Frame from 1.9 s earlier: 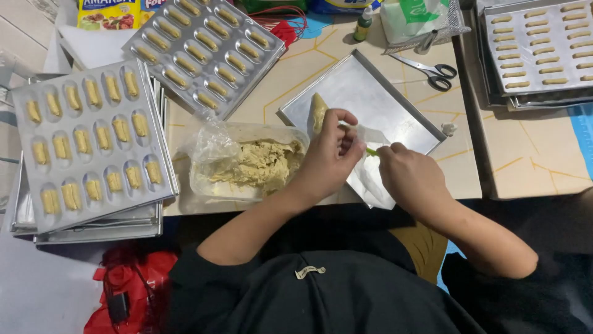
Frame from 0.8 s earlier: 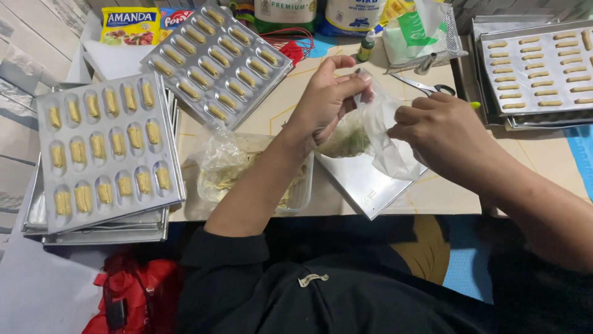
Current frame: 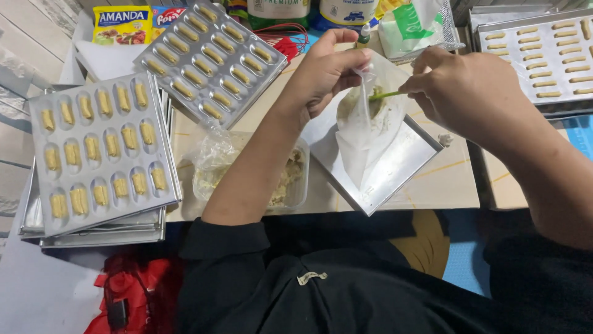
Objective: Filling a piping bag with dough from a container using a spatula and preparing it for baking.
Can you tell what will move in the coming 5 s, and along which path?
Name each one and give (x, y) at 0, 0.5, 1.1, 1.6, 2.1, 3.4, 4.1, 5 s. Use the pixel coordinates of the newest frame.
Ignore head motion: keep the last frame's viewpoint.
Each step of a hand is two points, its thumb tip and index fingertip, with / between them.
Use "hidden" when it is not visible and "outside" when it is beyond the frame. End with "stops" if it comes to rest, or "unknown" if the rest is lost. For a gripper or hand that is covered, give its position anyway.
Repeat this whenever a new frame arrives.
clear piping bag with dough: (369, 116) (364, 101) (367, 84) (366, 76) (359, 96) (349, 95) (344, 90) (332, 121)
green spatula: (389, 95) (380, 87) (393, 88) (394, 82) (382, 90) (388, 94) (411, 77) (369, 148)
left hand: (368, 54)/(358, 40) (357, 131)/(313, 87) (364, 69)/(368, 84) (366, 25)/(366, 43) (357, 45)/(357, 63) (339, 53)/(331, 69) (334, 52)/(327, 69) (300, 119)/(295, 130)
right hand: (413, 88)/(407, 89) (404, 74)/(396, 79) (409, 80)/(396, 83) (425, 65)/(416, 73) (412, 72)/(407, 76) (416, 89)/(406, 88) (443, 72)/(441, 65) (422, 173)/(400, 156)

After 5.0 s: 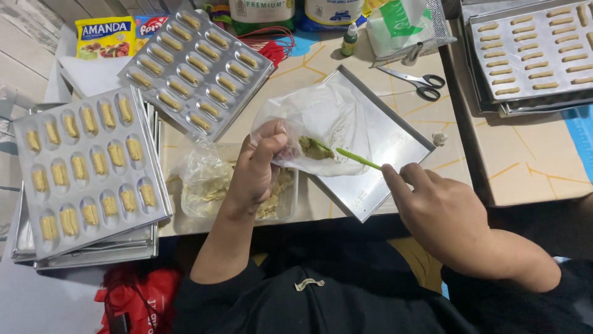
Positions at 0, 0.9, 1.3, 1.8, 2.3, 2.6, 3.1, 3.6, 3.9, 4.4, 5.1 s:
clear piping bag with dough: (317, 137) (327, 152) (340, 174) (351, 178) (350, 178) (351, 177) (352, 175) (369, 162) (361, 146) (362, 155) (370, 160)
green spatula: (359, 160) (360, 172) (379, 173) (378, 200) (375, 198) (374, 197) (369, 188) (360, 157) (360, 136) (367, 149) (372, 160)
left hand: (284, 137)/(278, 148) (294, 158)/(287, 172) (337, 207)/(335, 214) (351, 202)/(351, 211) (353, 198)/(355, 206) (353, 194)/(353, 201) (375, 217)/(365, 222) (387, 228)/(365, 216) (369, 199)/(353, 198) (330, 159)/(333, 152) (348, 149)/(342, 136)
right hand: (415, 183)/(392, 168) (397, 208)/(383, 192) (400, 200)/(387, 185) (402, 234)/(393, 215) (396, 227)/(389, 210) (398, 228)/(390, 210) (384, 216)/(380, 207) (382, 182)/(383, 176) (385, 174)/(386, 162) (390, 171)/(393, 164) (393, 192)/(401, 174)

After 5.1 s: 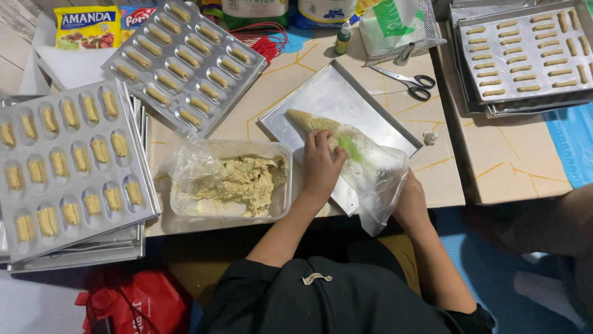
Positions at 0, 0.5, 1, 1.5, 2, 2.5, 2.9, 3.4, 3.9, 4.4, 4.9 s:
clear piping bag with dough: (359, 160) (348, 158) (342, 158) (316, 177) (316, 177) (316, 177) (316, 177) (316, 177) (316, 177) (316, 177) (340, 150)
green spatula: (361, 160) (361, 159) (382, 182) (409, 168) (240, 175) (215, 221) stops
clear plastic dough container: (231, 180) (231, 180) (231, 180) (231, 180) (231, 180) (231, 180) (227, 185) (192, 202) (179, 193) stops
left hand: (338, 149)/(332, 135) (325, 144)/(326, 139) (315, 139)/(317, 132) (307, 224)/(313, 212) (208, 216)/(161, 217) (219, 237)/(184, 229) (225, 235)/(188, 224) (214, 257)/(153, 246) (205, 239)/(138, 255) (288, 230)/(291, 225) (339, 161)/(345, 156)
right hand: (382, 191)/(389, 173) (373, 180)/(375, 174) (403, 194)/(394, 193) (459, 184)/(442, 176) (281, 154)/(275, 156) (289, 136)/(305, 144) (299, 161)/(285, 168) (279, 224)/(255, 202) (364, 158)/(348, 130) (407, 162)/(391, 156) (377, 172)/(380, 147)

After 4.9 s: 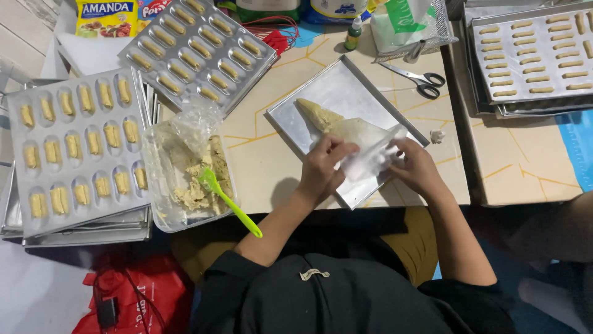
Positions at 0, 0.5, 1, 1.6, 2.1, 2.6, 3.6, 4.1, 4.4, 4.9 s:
clear piping bag with dough: (352, 139) (361, 81) (387, 31) (373, 59) (367, 77) (351, 54) (354, 94) (354, 107) (344, 98) (341, 80)
left hand: (350, 155)/(355, 150) (328, 65)/(332, 59) (325, 79)/(319, 62) (321, 71)/(328, 67) (337, 82)/(342, 80) (316, 107)/(358, 123) (307, 81)/(311, 82) (317, 90)/(316, 97) (322, 92)/(321, 100) (319, 82)/(293, 82)
right hand: (386, 169)/(390, 144) (360, 104)/(369, 100) (422, 4)/(408, 31) (370, 87)/(394, 74) (347, 104)/(352, 117) (357, 85)/(363, 88) (356, 123)/(371, 96) (383, 82)/(368, 103) (371, 76)/(354, 105) (343, 90)/(340, 90)

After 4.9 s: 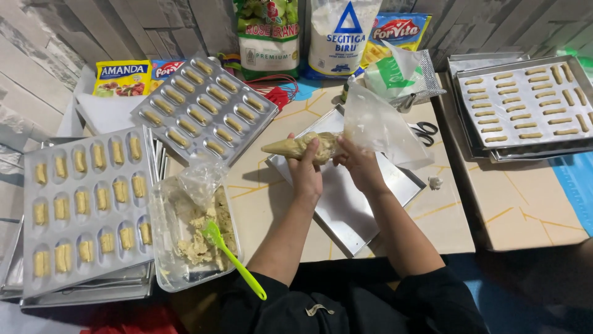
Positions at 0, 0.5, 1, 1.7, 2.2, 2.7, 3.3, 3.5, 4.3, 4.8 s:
clear piping bag with dough: (338, 141) (330, 152) (324, 147) (326, 153) (324, 145) (327, 149) (324, 146) (325, 147) (329, 146) (325, 151)
left hand: (318, 135)/(293, 133) (307, 135)/(299, 139) (285, 133)/(286, 135) (304, 135)/(296, 141) (315, 135)/(277, 135) (298, 135)/(293, 134) (289, 136)/(300, 131) (296, 131)/(293, 129) (324, 137)/(295, 129) (301, 131)/(302, 128)
right hand: (340, 140)/(338, 140) (324, 165)/(322, 151) (329, 152)/(325, 143) (318, 158)/(327, 147) (332, 142)/(331, 142) (326, 150)/(334, 146) (327, 149)/(335, 148) (329, 149)/(336, 148) (325, 149)/(331, 151) (332, 150)/(340, 154)

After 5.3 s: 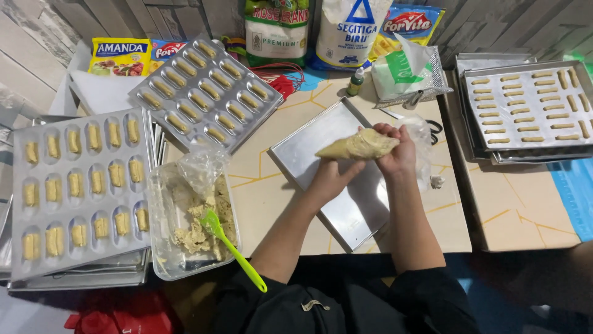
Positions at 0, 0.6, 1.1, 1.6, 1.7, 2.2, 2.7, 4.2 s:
clear piping bag with dough: (371, 145) (407, 137) (386, 153) (347, 169) (343, 170) (336, 177) (339, 180) (341, 179)
left hand: (374, 156)/(356, 143) (354, 249)/(343, 236) (372, 164)/(363, 154) (329, 149)/(334, 153) (328, 148)/(331, 153) (321, 153)/(324, 158) (323, 155)/(323, 157) (321, 152)/(317, 148)
right hand: (404, 127)/(398, 141) (449, 128)/(441, 142) (433, 139)/(420, 156) (392, 149)/(377, 176) (388, 150)/(373, 178) (379, 155)/(365, 183) (376, 168)/(355, 176) (358, 179)/(358, 187)

